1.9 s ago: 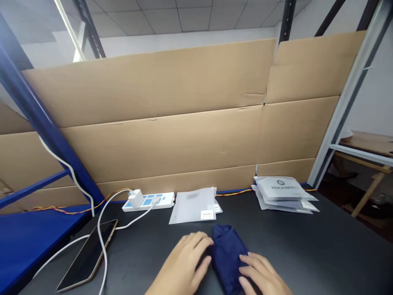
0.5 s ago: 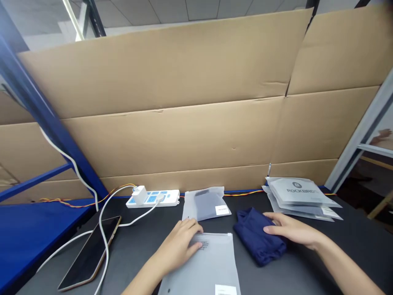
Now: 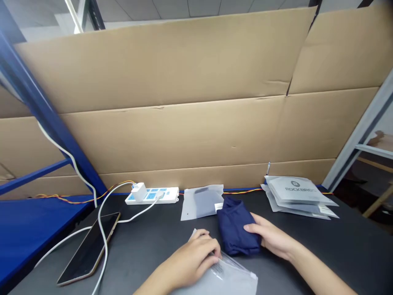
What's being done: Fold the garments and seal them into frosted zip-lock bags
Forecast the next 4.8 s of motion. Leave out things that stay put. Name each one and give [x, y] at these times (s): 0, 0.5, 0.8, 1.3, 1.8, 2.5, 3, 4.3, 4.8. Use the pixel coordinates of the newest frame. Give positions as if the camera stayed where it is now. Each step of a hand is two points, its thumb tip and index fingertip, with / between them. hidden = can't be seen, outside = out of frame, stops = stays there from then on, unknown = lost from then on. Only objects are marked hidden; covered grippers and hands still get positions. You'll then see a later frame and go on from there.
navy blue garment: [237, 229] [229, 235] [235, 251] [227, 251] [222, 263] hidden hidden hidden hidden
frosted zip-lock bag: [221, 279] [217, 281] [213, 284] [198, 275] [198, 276] [198, 275] [203, 268] [223, 279] [233, 266]
left hand: [216, 258]/[219, 262] [223, 257]/[214, 247] [227, 261]/[219, 251] [200, 224]/[199, 233] [206, 226]/[203, 234] [205, 225]/[203, 232] [199, 214]/[199, 223] [218, 244]/[219, 249] [216, 249]/[210, 256]
right hand: [246, 229]/[236, 215] [237, 247]/[225, 225] [237, 262]/[223, 239] [232, 245]/[227, 239] [217, 263]/[222, 249] [217, 251]/[208, 254] [219, 250]/[209, 244] [221, 248]/[223, 235] [239, 220]/[246, 221]

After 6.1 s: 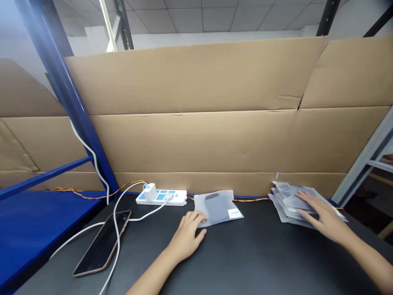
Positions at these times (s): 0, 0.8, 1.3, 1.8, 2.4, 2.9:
frosted zip-lock bag: [217, 207] [250, 265] [246, 268] [237, 269] [222, 249] [229, 266]
left hand: [204, 230]/[210, 223] [224, 275]/[224, 277] [218, 233]/[217, 239] [234, 253]/[233, 261] [202, 210]/[201, 219] [220, 229]/[221, 237]
right hand: [302, 209]/[298, 194] [249, 227]/[246, 220] [249, 238]/[258, 247] [234, 253]/[238, 262] [257, 240]/[259, 248] [250, 291]/[242, 273]

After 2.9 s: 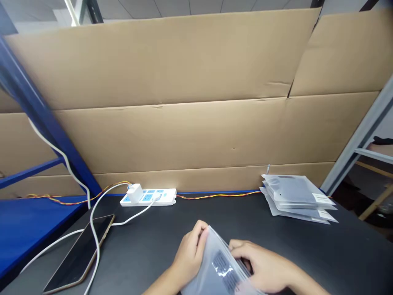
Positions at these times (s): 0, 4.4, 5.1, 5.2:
navy blue garment: hidden [220, 289] [211, 268] [211, 268]
frosted zip-lock bag: [215, 270] [214, 207] stops
left hand: [207, 230]/[209, 239] [185, 268]/[189, 269] [181, 214]/[181, 219] [181, 214]/[181, 219]
right hand: outside/[230, 276] [272, 268]/[264, 267] [252, 218]/[253, 224] [252, 218]/[253, 225]

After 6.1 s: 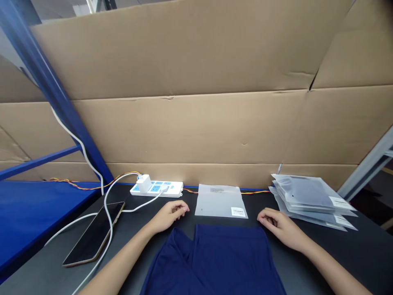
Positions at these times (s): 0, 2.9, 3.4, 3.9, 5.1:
navy blue garment: [214, 261] hidden hidden [232, 256] [258, 235]
frosted zip-lock bag: [220, 202] [220, 202] [220, 202] [220, 202] [213, 273]

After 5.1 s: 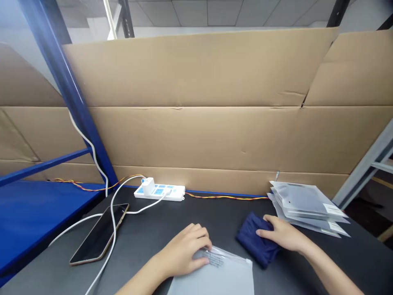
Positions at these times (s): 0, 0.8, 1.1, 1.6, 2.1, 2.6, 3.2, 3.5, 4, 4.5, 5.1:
navy blue garment: [258, 239] [238, 248] [237, 255] [229, 249] [220, 277] hidden hidden hidden hidden hidden hidden
frosted zip-lock bag: [215, 275] [212, 287] [208, 288] [201, 270] [198, 276] [204, 257] [220, 288] [230, 281] [230, 266] [219, 251] [301, 189]
left hand: [209, 262]/[211, 254] [213, 254]/[214, 258] [219, 255]/[214, 255] [203, 230]/[206, 221] [213, 234]/[211, 243] [192, 211]/[193, 217] [224, 256]/[219, 264] [220, 261]/[213, 267] [212, 250]/[210, 256] [205, 227]/[212, 235] [211, 238]/[210, 246]
right hand: [260, 229]/[265, 231] [243, 245]/[233, 231] [239, 256]/[228, 244] [233, 243]/[231, 234] [221, 282]/[214, 273] [229, 255]/[223, 234] [220, 258]/[223, 254] [233, 240]/[239, 241] [248, 220]/[250, 222] [243, 250]/[226, 234] [310, 198]/[307, 185]

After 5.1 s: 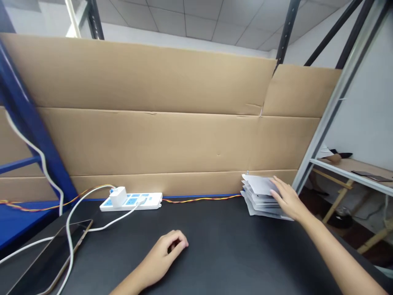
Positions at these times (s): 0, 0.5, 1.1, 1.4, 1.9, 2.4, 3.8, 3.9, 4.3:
left hand: [186, 243]/[185, 252] [191, 225]/[197, 217] stops
right hand: [270, 192]/[267, 181] [208, 225]/[202, 215] stops

